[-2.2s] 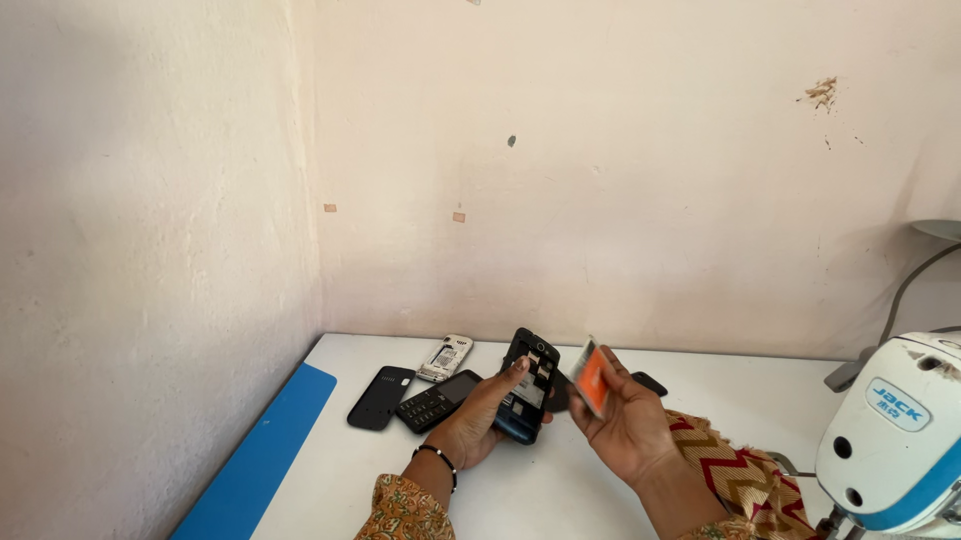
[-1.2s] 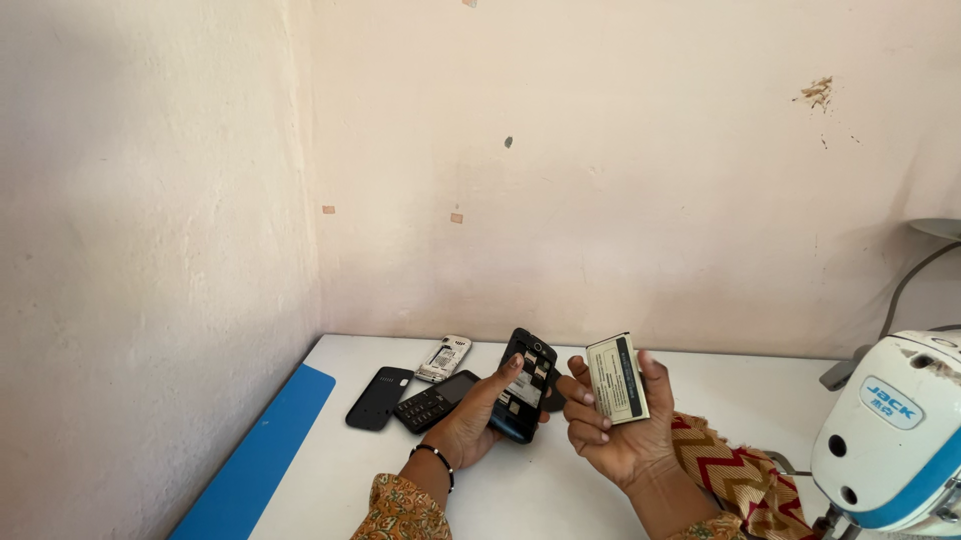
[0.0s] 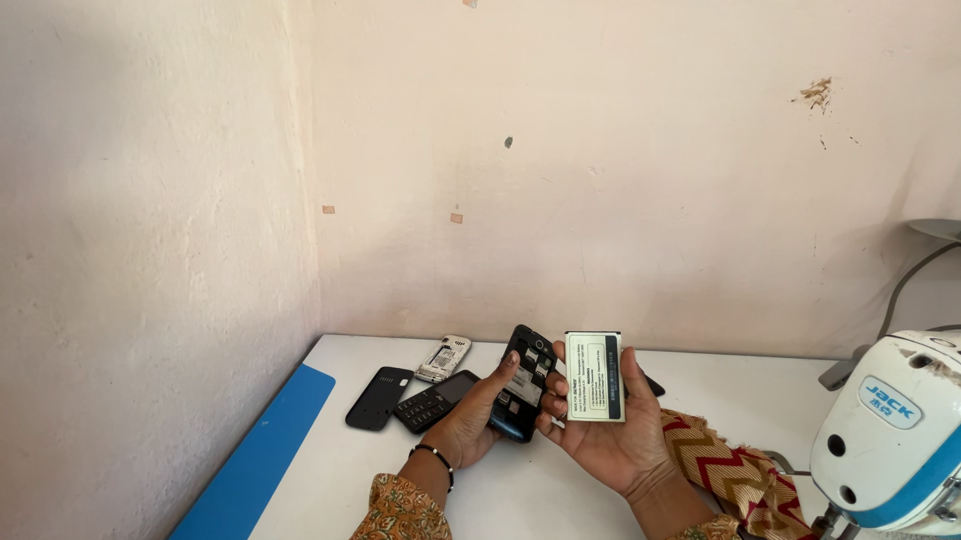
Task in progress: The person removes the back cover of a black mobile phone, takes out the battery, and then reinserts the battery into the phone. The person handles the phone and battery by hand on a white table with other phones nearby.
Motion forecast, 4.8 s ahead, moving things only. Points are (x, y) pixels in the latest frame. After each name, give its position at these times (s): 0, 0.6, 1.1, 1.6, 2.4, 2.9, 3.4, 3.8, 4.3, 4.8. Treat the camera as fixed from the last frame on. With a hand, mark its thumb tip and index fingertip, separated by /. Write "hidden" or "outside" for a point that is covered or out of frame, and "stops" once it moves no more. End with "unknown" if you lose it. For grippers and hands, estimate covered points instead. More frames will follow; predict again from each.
black smartphone with open back: (522, 384) (540, 419) (551, 424) (543, 432) stops
orange and white phone battery: (595, 376) (608, 375) (588, 368) (597, 371) (593, 375) (590, 373) (568, 353) (572, 351) (580, 355) (581, 355)
left hand: (509, 350)/(532, 380) (530, 382)/(533, 378) (570, 451)/(530, 417) (513, 395)/(509, 337) (508, 388)/(494, 328) (524, 395)/(512, 337) (557, 403)/(558, 377) (531, 394)/(526, 357) (555, 393)/(532, 417) (543, 393)/(526, 409)
right hand: (634, 345)/(555, 345) (623, 361)/(581, 351) (610, 351)/(571, 353) (636, 348)/(572, 343) (629, 352)/(565, 349) (619, 362)/(558, 347) (561, 382)/(575, 352) (567, 380)/(569, 362) (575, 381)/(577, 362) (576, 380)/(578, 363)

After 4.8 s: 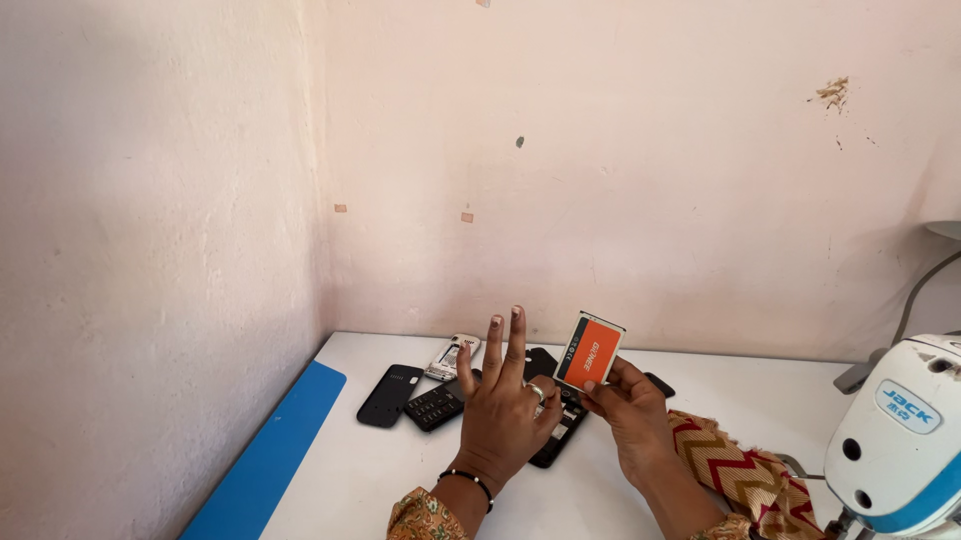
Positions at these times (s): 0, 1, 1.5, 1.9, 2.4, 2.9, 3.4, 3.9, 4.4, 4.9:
black smartphone with open back: (562, 430) (562, 430) (562, 430) (562, 430) (566, 414) (525, 375) (521, 371) (536, 362) (539, 370) (538, 371)
orange and white phone battery: (590, 354) (589, 355) (584, 358) (584, 365) (593, 367) (585, 367) (556, 387) (544, 385) stops
left hand: (554, 392)/(536, 407) (541, 397)/(543, 369) (540, 406)/(556, 353) (550, 411)/(527, 386) (572, 450)/(524, 433) (551, 399)/(517, 384) (506, 371)/(514, 364) (523, 377)/(525, 361) (524, 386)/(524, 357) (514, 387)/(522, 365)
right hand: (586, 380)/(587, 363) (587, 383)/(587, 366) (583, 384)/(583, 365) (594, 384)/(589, 367) (601, 381)/(595, 373) (591, 382)/(587, 369) (574, 399)/(564, 378) (559, 400)/(552, 375) stops

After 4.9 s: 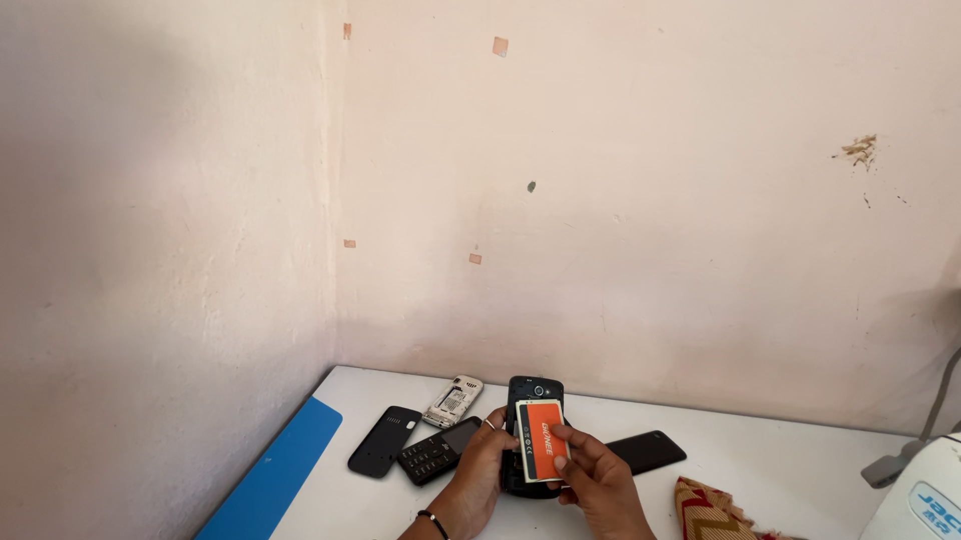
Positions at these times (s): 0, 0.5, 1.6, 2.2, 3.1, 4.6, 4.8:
left hand: (514, 441)/(525, 415) (510, 421)/(526, 417) stops
right hand: (556, 457)/(555, 434) (554, 458)/(554, 437) (556, 456)/(554, 441) (548, 480)/(552, 434) stops

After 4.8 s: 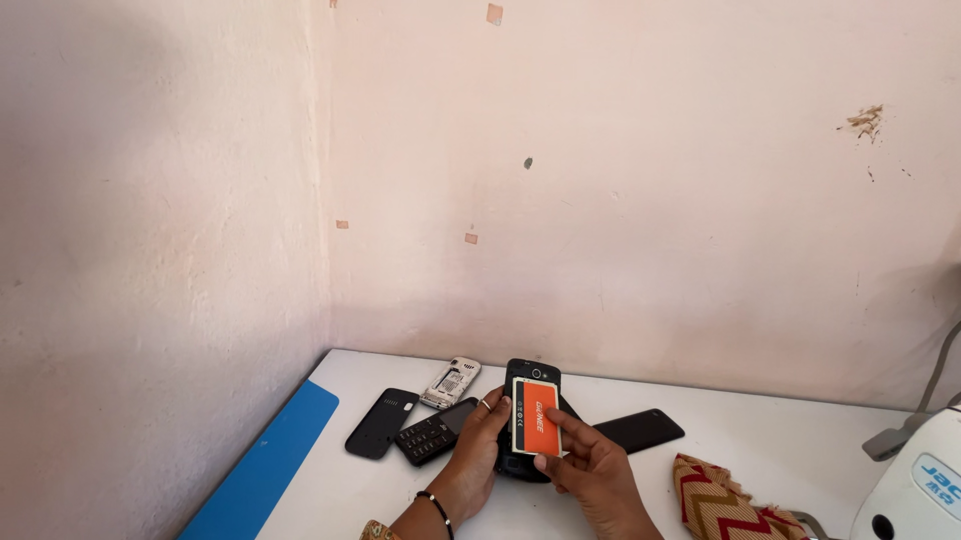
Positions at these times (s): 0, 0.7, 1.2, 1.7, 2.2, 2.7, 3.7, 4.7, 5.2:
orange and white phone battery: (538, 417) (539, 419) (538, 418) (538, 417) (539, 418) (540, 417) (537, 420) (540, 428) (557, 419)
right hand: (537, 461)/(550, 416) (538, 461)/(551, 419) (537, 460)/(549, 420) (538, 455)/(555, 415) (537, 455)/(553, 418) (542, 458)/(556, 420) (542, 461)/(552, 422) (537, 471)/(566, 424) (559, 453)/(564, 432)

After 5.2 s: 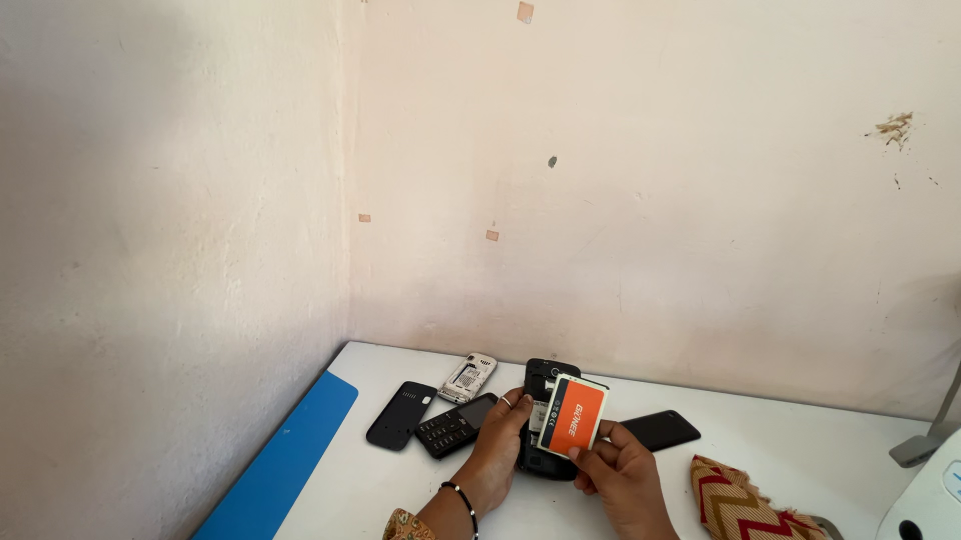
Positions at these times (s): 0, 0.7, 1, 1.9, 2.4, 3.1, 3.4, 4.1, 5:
black smartphone with open back: (548, 418) (556, 429) (557, 432) (552, 417) (552, 396) (546, 372) stops
orange and white phone battery: (572, 417) (586, 426) (587, 427) (590, 428) (589, 425) (583, 379) (585, 379) (584, 377) (582, 365)
left hand: (529, 397)/(542, 395) (537, 403)/(553, 404) (538, 404)/(557, 407) (536, 403)/(541, 391) (539, 385)/(539, 369) (533, 362)/(534, 344) stops
right hand: (574, 451)/(579, 431) (584, 440)/(587, 429) (588, 442)/(588, 428) (587, 440)/(590, 431) (590, 435)/(595, 427) (577, 389)/(579, 382) (579, 388)/(580, 381) (578, 388)/(581, 378) (571, 380)/(575, 378)

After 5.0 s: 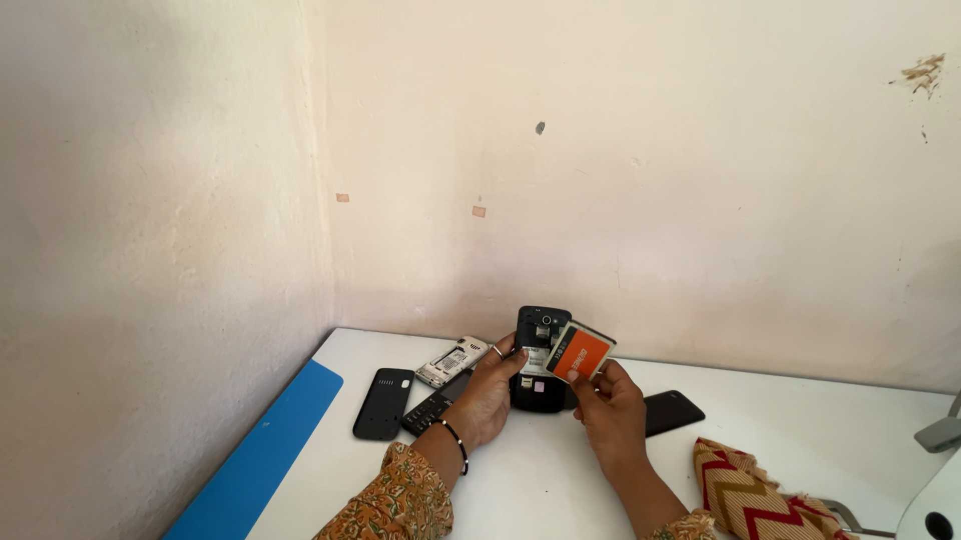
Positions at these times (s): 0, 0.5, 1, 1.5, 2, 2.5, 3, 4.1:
orange and white phone battery: (580, 354) (574, 352) (564, 377) (559, 374) (554, 372) stops
right hand: (568, 371)/(573, 368) (575, 370)/(571, 373) (578, 390)/(564, 391) (573, 387)/(560, 392) (562, 387)/(575, 368) (564, 387)/(573, 370) (547, 398)/(559, 378) (518, 406)/(567, 357)

